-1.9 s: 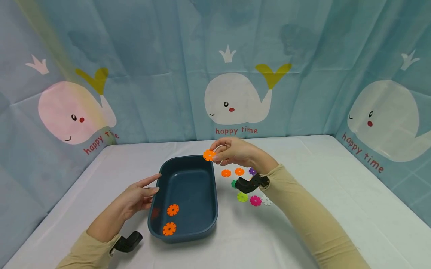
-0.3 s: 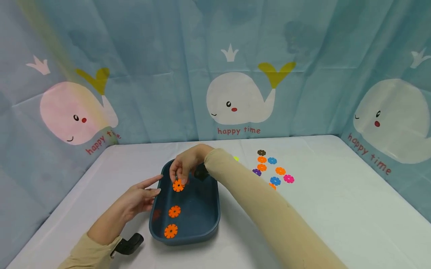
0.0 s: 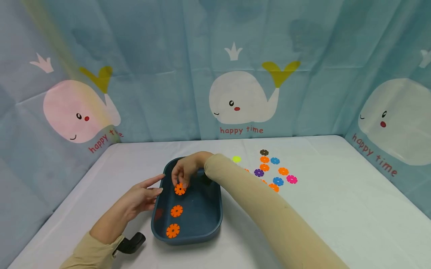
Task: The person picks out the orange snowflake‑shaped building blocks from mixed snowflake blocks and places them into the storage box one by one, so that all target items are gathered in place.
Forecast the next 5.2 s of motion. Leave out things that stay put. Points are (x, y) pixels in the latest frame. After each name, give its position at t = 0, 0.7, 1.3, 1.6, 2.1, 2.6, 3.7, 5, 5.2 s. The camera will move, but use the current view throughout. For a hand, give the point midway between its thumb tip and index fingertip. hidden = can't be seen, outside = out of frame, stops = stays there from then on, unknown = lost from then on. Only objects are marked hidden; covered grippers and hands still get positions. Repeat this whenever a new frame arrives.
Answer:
right hand: (174, 189) (172, 195) (171, 195) (172, 192) (175, 186) (186, 182) (222, 175) (263, 176) (266, 179)

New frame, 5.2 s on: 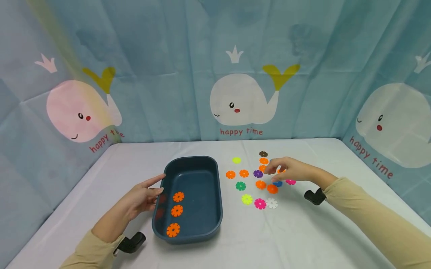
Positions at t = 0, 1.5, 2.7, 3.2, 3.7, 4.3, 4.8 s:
orange snowflake block: (272, 189) (272, 189) (274, 188) (271, 179) (263, 170) (252, 165) (244, 163)
right hand: (265, 180) (269, 192) (271, 188) (269, 178) (262, 168) (249, 163) (241, 161)

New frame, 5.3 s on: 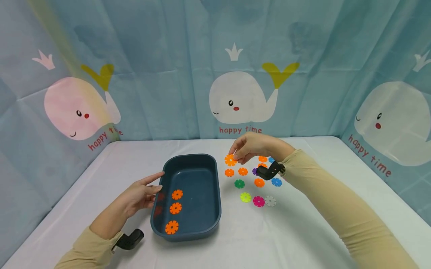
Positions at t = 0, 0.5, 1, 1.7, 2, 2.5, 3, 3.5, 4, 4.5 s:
orange snowflake block: (231, 160) (218, 158) (204, 159) (184, 169) (182, 175) (181, 180) (178, 182) stops
right hand: (228, 159) (215, 157) (199, 157) (178, 167) (175, 173) (174, 178) (172, 177) (174, 168) (189, 157) (218, 156)

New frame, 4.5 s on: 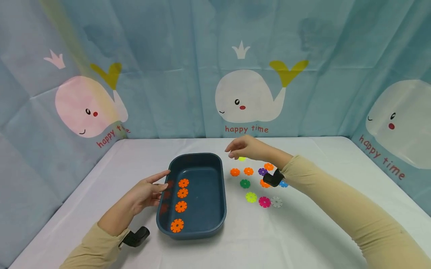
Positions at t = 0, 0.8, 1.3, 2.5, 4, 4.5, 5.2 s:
orange snowflake block: (265, 183) (265, 183) (265, 183) (267, 184) (249, 190) (228, 194) (216, 198)
right hand: (223, 155) (260, 175) (263, 185) (264, 186) (245, 191) (225, 197) (211, 202)

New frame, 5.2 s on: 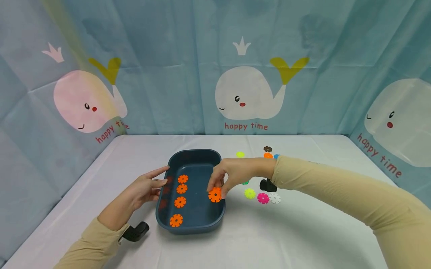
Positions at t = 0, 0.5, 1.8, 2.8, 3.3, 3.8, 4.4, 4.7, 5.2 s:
orange snowflake block: (215, 194) (201, 196) (194, 215) stops
right hand: (210, 198) (196, 200) (188, 217) (183, 207) (193, 196) (213, 188) (238, 181) (247, 174) (264, 170)

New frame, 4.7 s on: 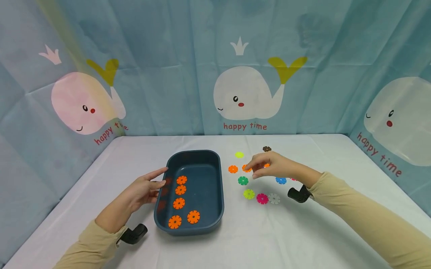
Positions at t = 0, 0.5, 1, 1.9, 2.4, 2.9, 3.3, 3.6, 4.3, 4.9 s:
right hand: (246, 175) (263, 170) (279, 167) (284, 164) (283, 167) (282, 169) (282, 168) (282, 170) (281, 169) (277, 166)

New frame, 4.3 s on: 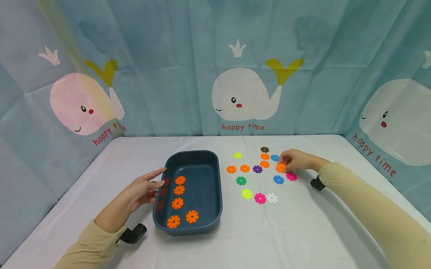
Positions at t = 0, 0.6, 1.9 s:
orange snowflake block: (281, 167) (276, 166) (242, 169)
right hand: (279, 169) (274, 166) (239, 168)

